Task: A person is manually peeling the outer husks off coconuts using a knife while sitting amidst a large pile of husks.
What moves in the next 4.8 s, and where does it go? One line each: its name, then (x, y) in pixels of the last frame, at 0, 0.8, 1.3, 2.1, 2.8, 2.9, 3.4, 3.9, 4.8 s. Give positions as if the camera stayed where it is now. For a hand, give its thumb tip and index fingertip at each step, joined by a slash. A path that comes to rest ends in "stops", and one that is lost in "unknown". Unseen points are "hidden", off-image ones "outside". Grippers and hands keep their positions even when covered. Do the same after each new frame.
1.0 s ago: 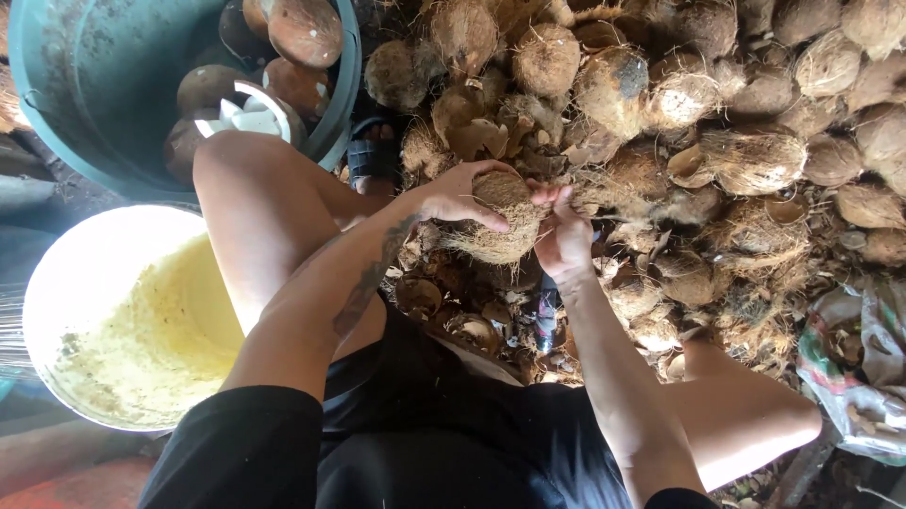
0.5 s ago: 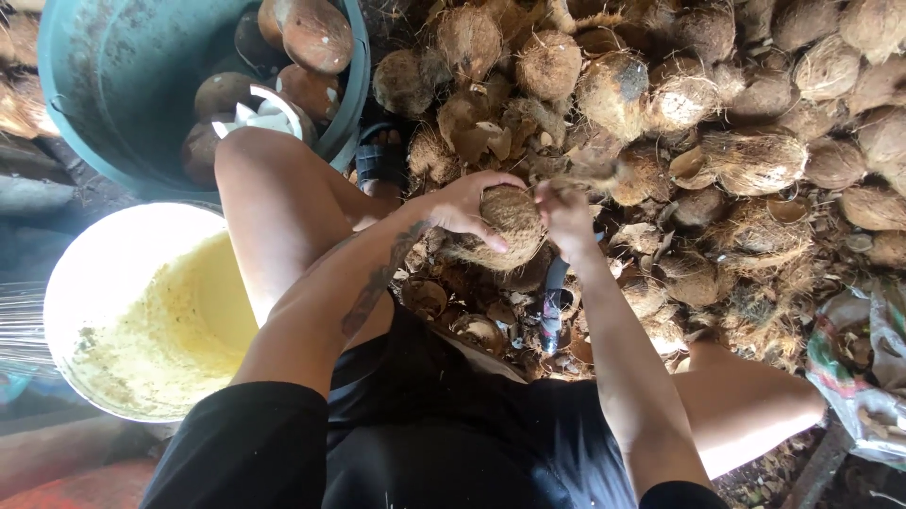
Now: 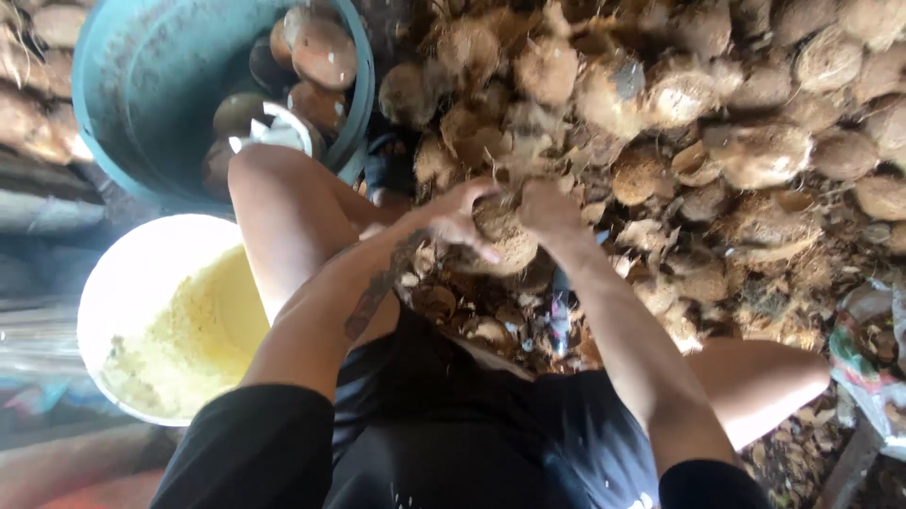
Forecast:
brown fibrous coconut: (500, 233) (502, 215) (522, 203) (518, 203) (529, 203) (527, 205) (526, 206) (524, 209) (505, 203)
tuft of coconut husk fibers: (529, 175) (830, 287) hidden hidden hidden hidden hidden hidden hidden
left hand: (496, 264)/(505, 199) (513, 200)/(509, 174) (543, 176)/(522, 174) (550, 168)/(503, 167) (548, 172)/(517, 176) (544, 169)/(513, 173) (558, 175)/(525, 174) (543, 178)/(520, 182) (518, 222)/(506, 158)
right hand: (528, 221)/(535, 226) (778, 288)/(794, 286) (580, 238)/(589, 207) (548, 200)/(549, 200) (654, 206)/(650, 206) (660, 204)/(651, 204) (549, 210)/(555, 197) (567, 234)/(564, 230) (557, 230)/(560, 211)

